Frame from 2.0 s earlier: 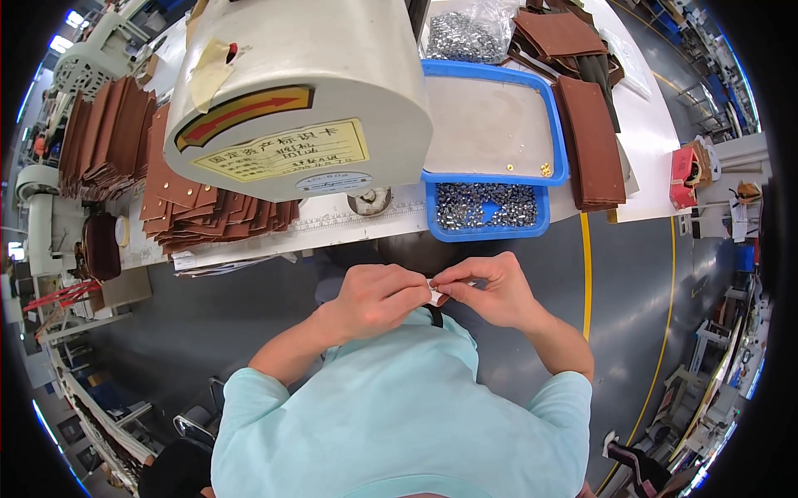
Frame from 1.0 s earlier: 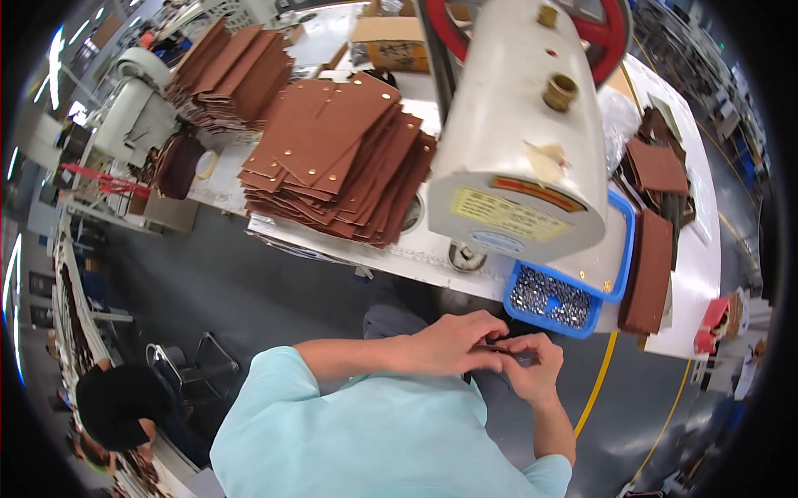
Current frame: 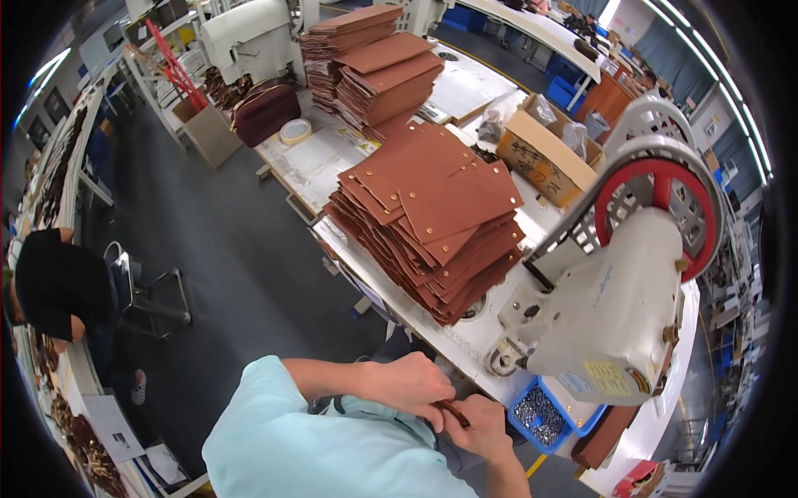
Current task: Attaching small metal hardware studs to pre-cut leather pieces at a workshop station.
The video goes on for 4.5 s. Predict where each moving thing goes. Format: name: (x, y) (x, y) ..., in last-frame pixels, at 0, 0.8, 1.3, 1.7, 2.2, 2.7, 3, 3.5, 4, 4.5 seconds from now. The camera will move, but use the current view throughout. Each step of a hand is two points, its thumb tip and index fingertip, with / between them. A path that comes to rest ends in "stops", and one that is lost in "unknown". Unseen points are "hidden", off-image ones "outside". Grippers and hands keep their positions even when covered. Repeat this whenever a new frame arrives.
brown leather panel with gold studs: (454, 412) (394, 154) (414, 172) (435, 175) stops
brown leather panel with punched corners: (607, 432) (607, 432) (607, 432) (607, 432) (607, 432) (607, 432) (607, 432) (620, 420) (639, 434) (544, 450)
left hand: (439, 423)/(437, 400) (388, 114)/(397, 107) (397, 143)/(391, 130) (421, 328)/(413, 327) (425, 426)/(439, 415) (425, 423)/(433, 413) (433, 423)/(439, 414) (431, 418)/(438, 409) (452, 427)/(462, 415) (525, 424)/(535, 411)
right hand: (439, 418)/(448, 409) (411, 394)/(419, 373) (444, 429)/(451, 424) (590, 437)/(610, 440) (580, 431)/(607, 428) (580, 429)/(606, 429) (587, 425)/(612, 424) (583, 420)/(613, 422) (610, 441)/(618, 441) (487, 457)/(491, 445)

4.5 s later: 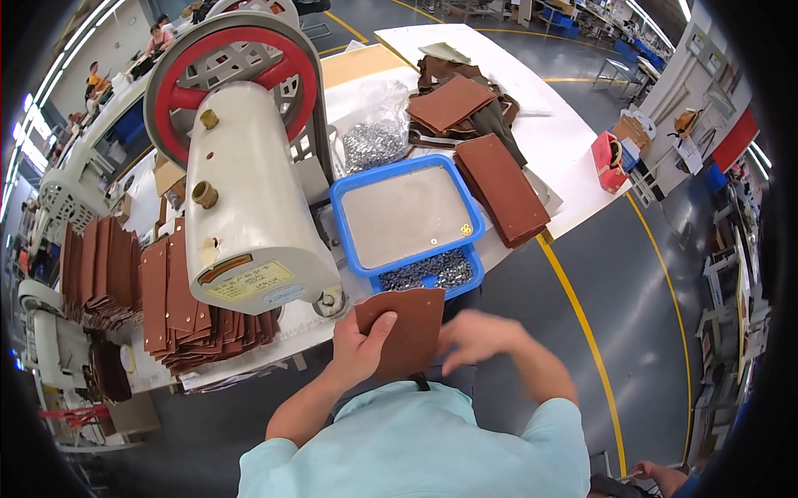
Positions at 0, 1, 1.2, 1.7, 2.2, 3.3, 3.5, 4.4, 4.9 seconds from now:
brown leather panel with punched corners: (404, 332) (367, 334) (370, 337) (393, 343) (390, 353) (379, 359) (385, 357) (386, 350) (380, 341)
left hand: (395, 318)/(393, 297) (383, 307)/(385, 295) (388, 313)/(390, 299) (391, 349)/(390, 337) (392, 359)/(393, 348) (392, 369)/(392, 363) (393, 367)/(393, 358) (402, 363)/(401, 333) (379, 359)/(392, 343)
right hand: (441, 352)/(431, 341) (398, 306)/(396, 299) (403, 311)/(400, 302) (413, 325)/(408, 315) (417, 290)/(416, 283) (406, 360)/(395, 352) (403, 370)/(394, 353) (406, 354)/(398, 344) (473, 227)/(470, 219)

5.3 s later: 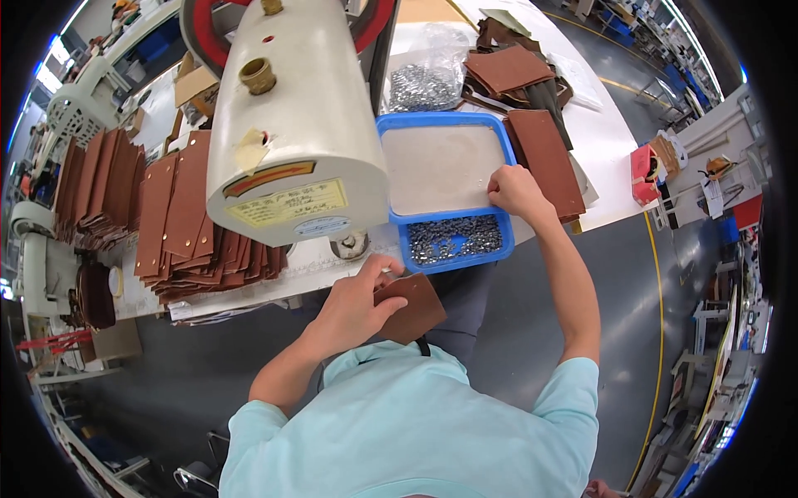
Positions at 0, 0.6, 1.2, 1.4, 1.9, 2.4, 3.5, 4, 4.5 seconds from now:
brown leather panel with punched corners: (409, 309) (420, 297) (406, 301) (413, 310) (415, 298) (414, 319) (417, 310) (417, 308) (424, 302)
left hand: (400, 299)/(400, 277) (403, 277)/(412, 265) (409, 305)/(412, 291) (405, 315)/(405, 304) (394, 316)/(397, 315) (404, 323)/(404, 317) (420, 328)/(421, 289) (422, 322)/(426, 291) (408, 314)/(424, 294)
right hand: (495, 195)/(494, 195) (447, 250)/(446, 245) (418, 294)/(418, 287) (436, 270)/(430, 264) (443, 243)/(441, 238) (420, 309)/(415, 306) (419, 308)/(409, 294) (421, 308)/(421, 298) (498, 186)/(500, 181)

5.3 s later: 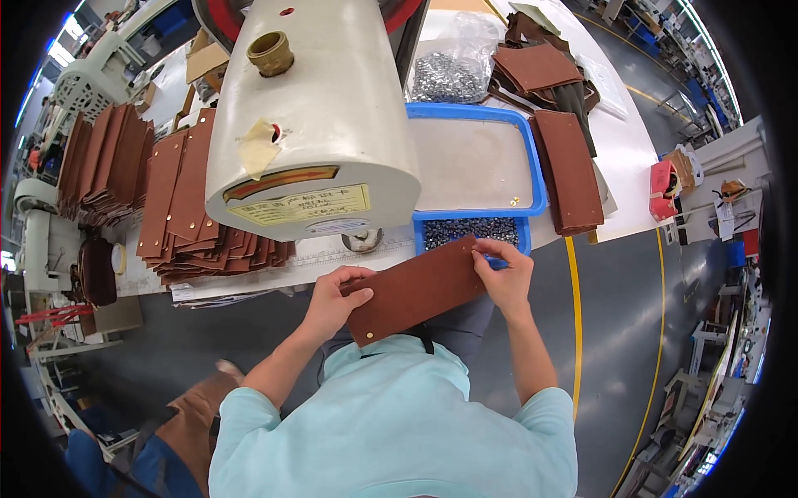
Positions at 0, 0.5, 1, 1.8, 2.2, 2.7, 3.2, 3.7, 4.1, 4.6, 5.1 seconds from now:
brown leather panel with punched corners: (416, 290) (425, 293) (428, 308) (441, 303) (431, 315) stops
left hand: (373, 294)/(375, 276) (384, 300)/(387, 277) (437, 292)/(447, 268) (433, 304)/(439, 289) (419, 313)/(424, 301) (418, 322)/(424, 315) (409, 325)/(416, 325) unknown
right hand: (479, 253)/(481, 240) (470, 261)/(472, 250) (458, 287)/(463, 277) (461, 275)/(460, 256) (464, 243)/(466, 235) (459, 244)/(459, 239) (466, 237)/(464, 230) (467, 238)/(468, 233) (470, 238)/(472, 236) (469, 239)/(469, 229) (469, 238)/(471, 236)

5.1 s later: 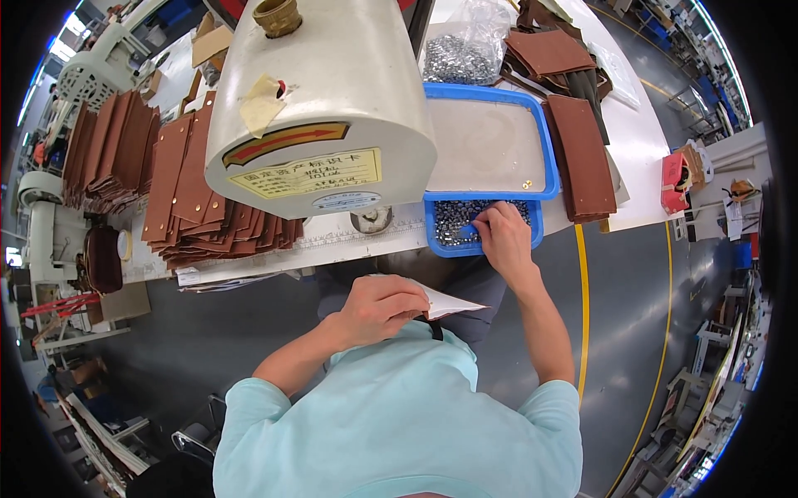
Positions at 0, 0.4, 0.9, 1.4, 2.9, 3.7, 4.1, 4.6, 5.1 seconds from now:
brown leather panel with punched corners: (434, 300) (431, 299) (434, 311) (432, 310) (436, 286) (421, 289) (423, 294) (440, 289) (436, 281)
left hand: (421, 311)/(424, 305) (420, 312)/(424, 306) (420, 313)/(426, 307) (422, 313)/(425, 304) (418, 300)/(436, 284) (422, 278)/(434, 260) (428, 290)/(435, 274) (425, 301)/(427, 296) (411, 300)/(418, 298)
right hand: (479, 222)/(482, 220) (467, 246)/(468, 239) (442, 304)/(432, 298) (441, 307)/(432, 295) (536, 180)/(533, 171) (452, 273)/(448, 267) (441, 280)/(440, 273) (468, 227)/(467, 219) (473, 223)/(470, 219)

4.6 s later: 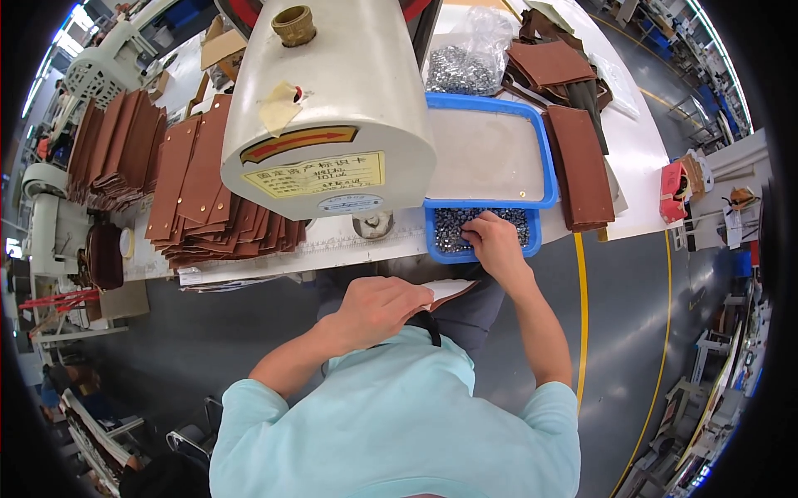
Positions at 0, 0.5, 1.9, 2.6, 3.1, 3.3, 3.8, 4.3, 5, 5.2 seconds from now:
brown leather panel with punched corners: (439, 294) (435, 286) (424, 298) (423, 287) (432, 315) (433, 312) (429, 307) (410, 295) (379, 302) (364, 305)
left hand: (424, 306)/(426, 300) (410, 304)/(417, 302) (418, 315)/(421, 312) (418, 315)/(422, 309) (421, 320)/(427, 313) (425, 319)/(431, 306) (429, 320)/(439, 275) (358, 275)/(366, 263) (324, 306)/(319, 302) (304, 317)/(300, 309)
right hand: (468, 234)/(466, 227) (472, 230)/(470, 227) (439, 305)/(431, 292) (439, 313)/(434, 303) (435, 322)/(435, 305) (434, 319)/(435, 305) (432, 312)/(431, 305) (476, 294)/(471, 272) (446, 290)/(448, 286) (424, 294)/(422, 286)

